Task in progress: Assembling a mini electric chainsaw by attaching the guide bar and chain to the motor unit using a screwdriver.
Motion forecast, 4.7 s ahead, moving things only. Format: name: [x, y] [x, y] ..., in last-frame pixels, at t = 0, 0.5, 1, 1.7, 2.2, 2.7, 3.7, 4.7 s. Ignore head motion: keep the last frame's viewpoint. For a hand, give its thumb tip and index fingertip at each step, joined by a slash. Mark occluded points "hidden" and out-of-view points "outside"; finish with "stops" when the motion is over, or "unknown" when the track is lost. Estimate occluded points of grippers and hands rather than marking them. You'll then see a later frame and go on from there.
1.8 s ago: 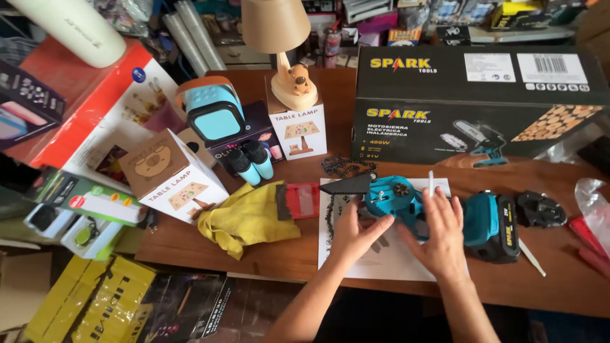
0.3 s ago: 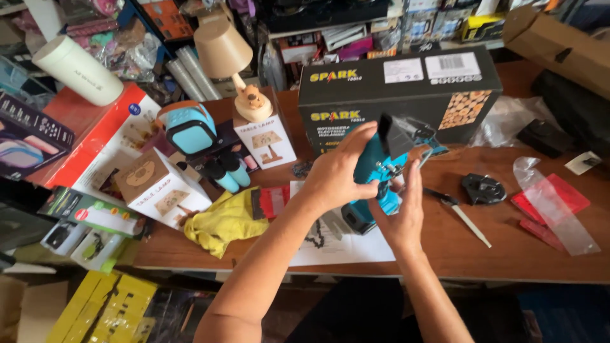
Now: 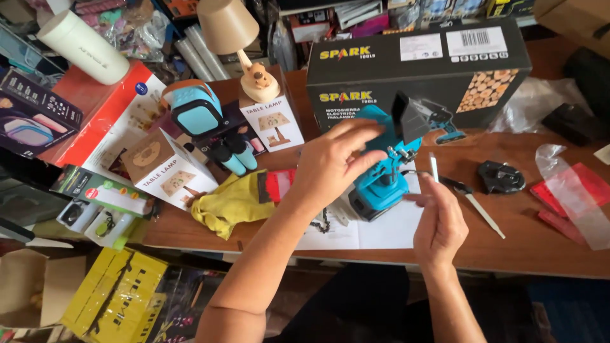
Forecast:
small screwdriver: [434, 169] [401, 170] [403, 168] [403, 167] [402, 166] [400, 165] [403, 162] [409, 165]
left hand: [383, 156]/[385, 131] [377, 149]/[388, 140] [376, 152]/[390, 139] [379, 148]/[390, 137] [379, 148]/[393, 136] [379, 148]/[392, 138] [381, 147]/[390, 137] [384, 155]/[396, 142]
right hand: [434, 197]/[428, 178] [412, 188]/[413, 178] [415, 187]/[414, 177] [415, 186]/[412, 175] [417, 185]/[414, 175] [414, 183]/[410, 173] [412, 178]/[408, 166] [422, 181]/[415, 171]

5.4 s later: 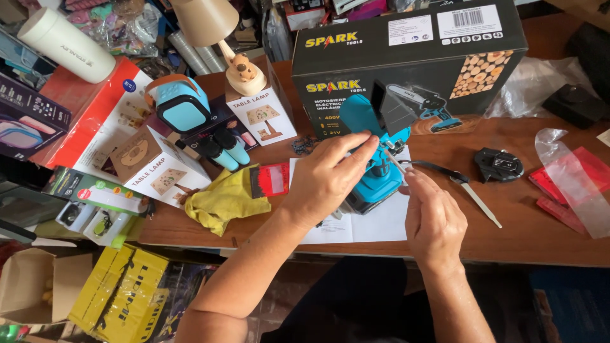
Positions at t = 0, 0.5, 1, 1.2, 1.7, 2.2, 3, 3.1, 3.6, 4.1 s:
teal mini chainsaw motor unit: [378, 152] [364, 154] [369, 156] [380, 158] [385, 154] [386, 147] [384, 150] [383, 149] [388, 147] [389, 146]
small screwdriver: [397, 164] [407, 177] [448, 165] [434, 176] [448, 206] [456, 192] [426, 139] [426, 140] [420, 140] [418, 138]
left hand: [368, 152]/[381, 138] [358, 166]/[348, 136] [357, 176]/[379, 102] [364, 180]/[392, 105] [348, 151]/[398, 104] [370, 146]/[357, 135] [377, 176]/[368, 108] [396, 171]/[380, 99] [408, 148]/[391, 95] [408, 148]/[390, 94]
right hand: [416, 186]/[408, 174] [431, 189]/[428, 177] [481, 180]/[483, 174] [450, 198]/[454, 190] [458, 220]/[464, 207] [473, 208]/[480, 195] [446, 138]/[433, 124] [447, 141]/[444, 132] [434, 144]/[433, 130] [436, 145]/[435, 124]

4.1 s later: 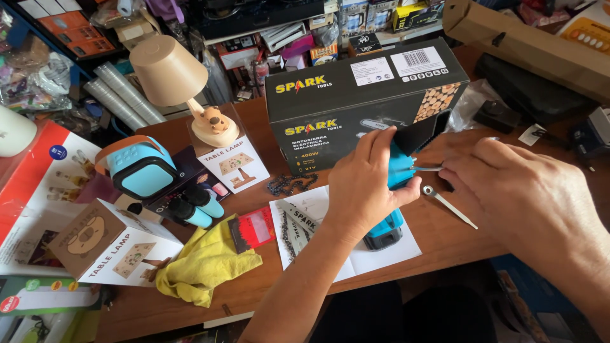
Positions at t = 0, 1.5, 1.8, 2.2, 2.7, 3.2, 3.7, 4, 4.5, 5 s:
left hand: [413, 178]/[390, 130] [413, 187]/[402, 162] stops
right hand: [451, 174]/[446, 154] [465, 167]/[467, 187] [449, 182]/[440, 169] [432, 181]/[444, 180] [459, 173]/[439, 176] [457, 173]/[436, 171] [425, 171]/[445, 182] [420, 176]/[459, 180] [441, 168]/[463, 175] [435, 171]/[470, 175]

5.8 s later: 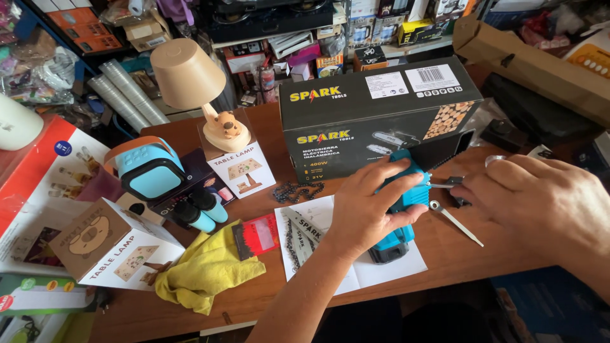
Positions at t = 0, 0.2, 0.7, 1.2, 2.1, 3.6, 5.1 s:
small screwdriver: [444, 186] [445, 185] [443, 187] [444, 190] [442, 189] [445, 188] [470, 190]
right hand: [456, 188]/[491, 195] [451, 188]/[491, 196] [446, 194]/[463, 194] [459, 194]/[458, 195] [438, 190]/[471, 210] [451, 200]/[461, 197] [475, 195]/[472, 180]

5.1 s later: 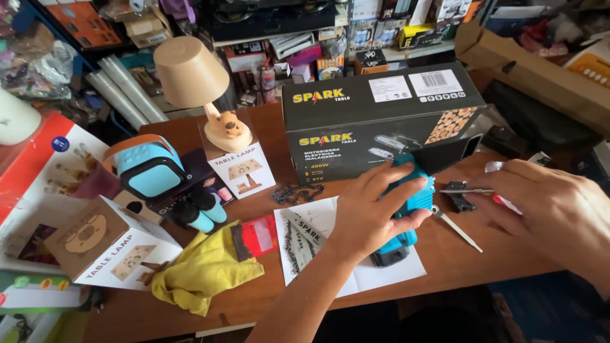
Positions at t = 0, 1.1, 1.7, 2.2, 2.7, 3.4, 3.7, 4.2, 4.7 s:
small screwdriver: [469, 191] [450, 186] [447, 187] [443, 189] [446, 188] [470, 185] [460, 188] [456, 185] [451, 188]
right hand: [474, 196]/[470, 181] [471, 192]/[455, 182] [452, 189]/[479, 196] [465, 194]/[461, 191] [448, 192]/[482, 211] [488, 194]/[482, 175] [482, 185]/[494, 202] [465, 186]/[490, 192] [471, 182]/[478, 200]

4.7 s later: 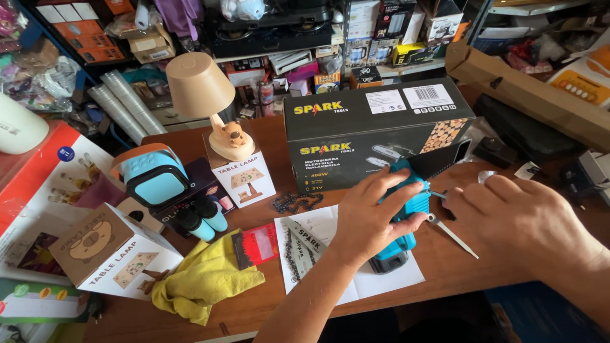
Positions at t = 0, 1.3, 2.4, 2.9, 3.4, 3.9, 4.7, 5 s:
teal mini chainsaw motor unit: [407, 206] [406, 205] [405, 204] [406, 204] [424, 205] [414, 200] [376, 179] [367, 182]
small screwdriver: [440, 195] [444, 191] [438, 192] [437, 192] [446, 196] [453, 199] [448, 210] [423, 189]
left hand: [425, 207]/[417, 187] [426, 206]/[418, 186] [425, 205]/[416, 186] [426, 205]/[418, 185] [467, 267]/[377, 209] [432, 227]/[374, 200] [376, 198]/[355, 134] [382, 197]/[366, 145]
right hand: [458, 189]/[466, 207] [478, 187]/[463, 188] [445, 202]/[450, 198] [447, 192]/[466, 199] [510, 233]/[458, 210] [454, 205]/[437, 218] [412, 188]/[445, 208] [391, 162]/[419, 186]

